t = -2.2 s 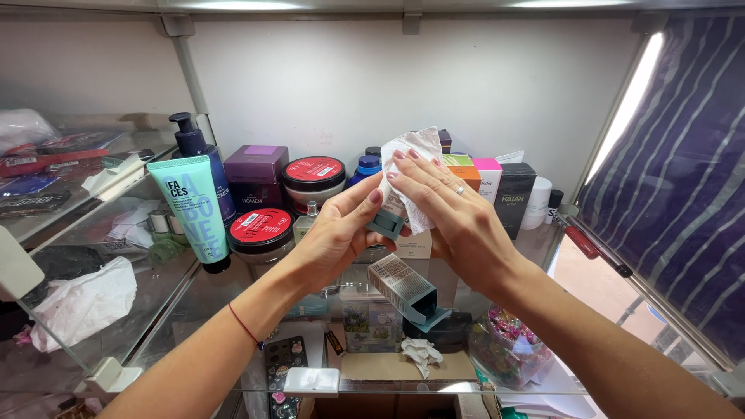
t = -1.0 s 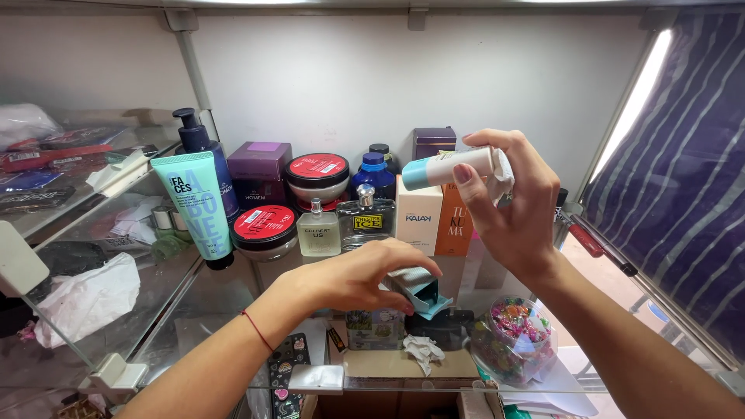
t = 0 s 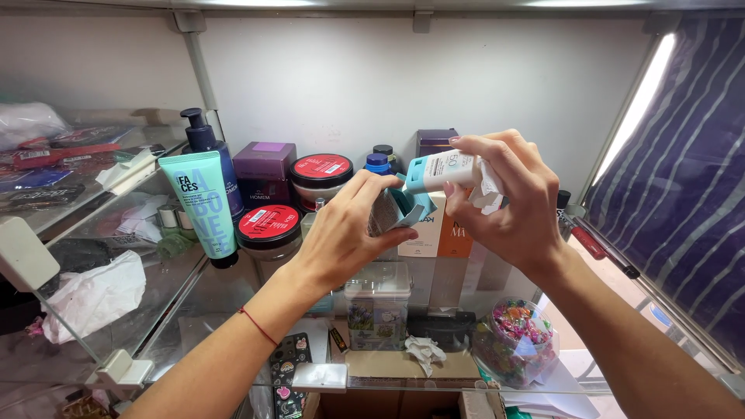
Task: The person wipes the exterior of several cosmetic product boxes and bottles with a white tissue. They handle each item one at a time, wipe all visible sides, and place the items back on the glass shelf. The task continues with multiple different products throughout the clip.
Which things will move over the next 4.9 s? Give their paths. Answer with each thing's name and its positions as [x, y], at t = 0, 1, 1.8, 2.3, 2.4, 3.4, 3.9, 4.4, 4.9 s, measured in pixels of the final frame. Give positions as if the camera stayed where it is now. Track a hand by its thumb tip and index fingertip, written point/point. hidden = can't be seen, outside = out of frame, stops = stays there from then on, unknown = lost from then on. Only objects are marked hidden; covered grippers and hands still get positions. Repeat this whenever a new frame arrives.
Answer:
white tissue: [489, 186] [472, 199] [456, 209] [450, 206] [450, 204] [453, 202] [443, 214] [435, 225] [442, 221]
white sunscreen tube with blue cap: [443, 171] [431, 192] [411, 204] hidden hidden hidden hidden hidden hidden
left hand: [413, 231]/[401, 182] [414, 237]/[404, 179] [415, 232]/[404, 179] [407, 237]/[414, 193] [407, 238]/[415, 195] [409, 228]/[401, 199] [406, 224]/[391, 189] [403, 225]/[390, 193] [410, 222]/[390, 197]
right hand: [450, 184]/[453, 148] [444, 205]/[425, 160] [421, 219]/[412, 189] [412, 221]/[421, 217] [412, 223]/[421, 221] [416, 210]/[413, 195] [407, 216]/[400, 189] [404, 225]/[393, 195] [406, 217]/[393, 185]

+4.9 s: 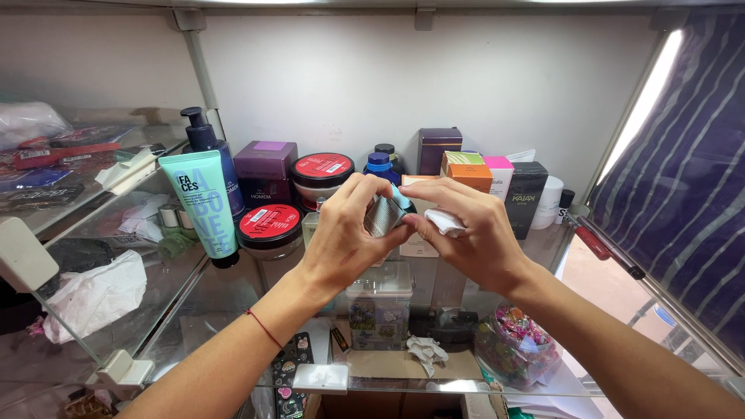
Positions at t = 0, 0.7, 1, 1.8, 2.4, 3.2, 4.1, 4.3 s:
white tissue: [443, 221] [452, 204] [441, 208] [412, 214] [401, 259] [397, 252] [384, 262] [385, 279]
light blue sunscreen box: [385, 213] [396, 215] [402, 217] [392, 217] [367, 191] [370, 194] [345, 202] [339, 195]
left hand: [411, 222]/[391, 197] [417, 230]/[399, 200] [422, 234]/[397, 196] [376, 177]/[382, 165] [353, 167]/[373, 161] [361, 169]/[393, 171] [324, 162]/[392, 172] [315, 157]/[381, 167]
right hand: [407, 217]/[394, 184] [417, 202]/[410, 173] [429, 203]/[406, 175] [420, 222]/[379, 187] [401, 250]/[358, 229] [400, 248]/[358, 220] [391, 263]/[349, 224] [380, 272]/[343, 248]

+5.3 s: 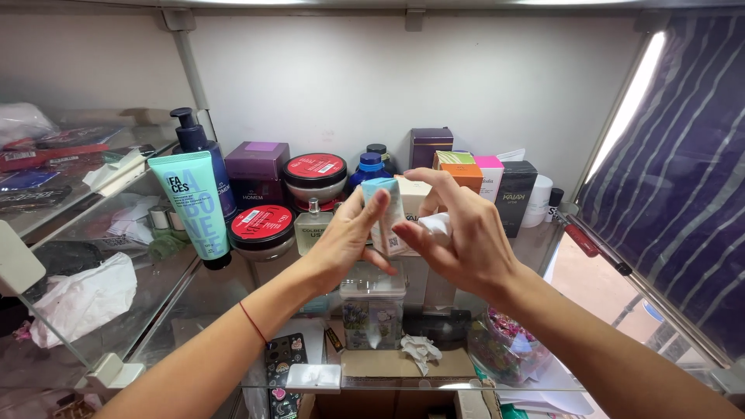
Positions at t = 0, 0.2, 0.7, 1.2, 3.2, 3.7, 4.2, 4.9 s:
white tissue: [434, 225] [437, 220] [446, 215] [533, 185] hidden hidden hidden [440, 206]
light blue sunscreen box: [385, 214] [398, 223] [401, 224] [506, 219] [480, 225] [480, 225] [480, 225] hidden
pale pink carton: hidden hidden hidden hidden hidden hidden outside [383, 241]
left hand: [384, 186]/[394, 199] [417, 230]/[401, 208] [425, 249]/[402, 208] [419, 254]/[407, 226] [399, 230]/[393, 247] [403, 230]/[399, 248] [407, 237]/[391, 252] [378, 208]/[382, 177]
right hand: [400, 229]/[403, 181] [395, 217]/[396, 182] [412, 219]/[401, 188] [513, 212]/[515, 215] unknown

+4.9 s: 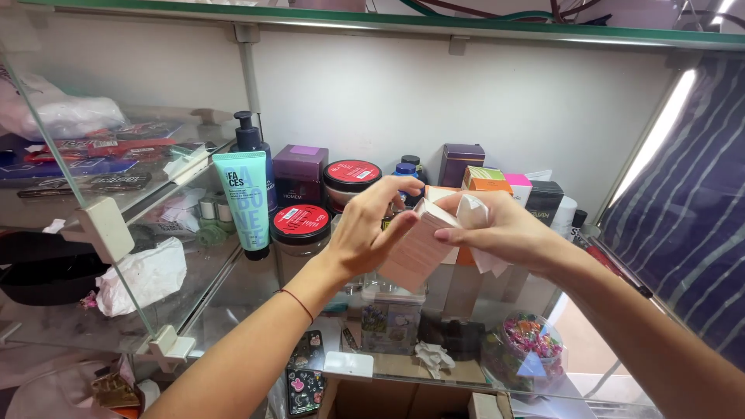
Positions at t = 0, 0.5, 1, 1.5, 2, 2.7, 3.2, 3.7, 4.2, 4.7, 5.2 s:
white tissue: [474, 218] [484, 228] [494, 222] [512, 202] [490, 244] [482, 248] [490, 225] [479, 234] [510, 206] [487, 223] [476, 229]
pale pink carton: [418, 247] [429, 242] [431, 244] [435, 240] [434, 250] [439, 258] [437, 257] [434, 237] [427, 223] [414, 231] [400, 217]
amber glass bottle with white cap: hidden hidden hidden hidden hidden hidden [454, 233] [457, 221] [459, 208] [452, 257] [444, 256]
left hand: [418, 214]/[421, 187] [445, 263]/[442, 196] [443, 266]/[441, 196] [440, 268]/[451, 225] [441, 269]/[442, 223] [450, 271]/[451, 220] [442, 268]/[452, 222] [435, 255]/[455, 212] [435, 249]/[437, 192] [423, 231]/[406, 176] [471, 263]/[457, 215]
right hand: [431, 242]/[430, 218] [430, 251]/[428, 224] [454, 230]/[441, 229] [470, 202]/[472, 183] [454, 231]/[436, 226] [450, 240]/[436, 227] [465, 223]/[455, 216] [455, 238]/[455, 235] [485, 186]/[480, 189] [460, 219]/[452, 217] [451, 229]/[443, 222]

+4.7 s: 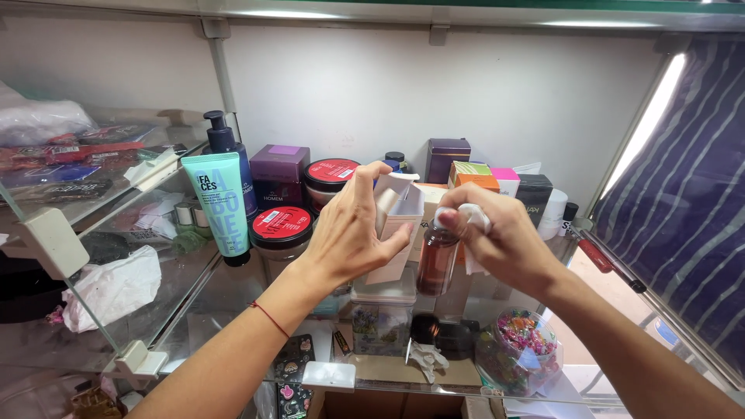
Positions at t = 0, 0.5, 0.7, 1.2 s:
white tissue: [473, 219] [461, 226] [496, 202] [515, 187]
pale pink carton: [393, 230] [368, 218] stops
amber glass bottle with white cap: [438, 256] [430, 254] [443, 233] [435, 226]
left hand: [407, 229]/[388, 173] [454, 263]/[437, 213] [461, 267]/[436, 184] [449, 254]/[431, 201]
right hand: [445, 216]/[436, 214] [435, 226]/[428, 219] [471, 191]/[453, 184] [507, 189]/[504, 137]

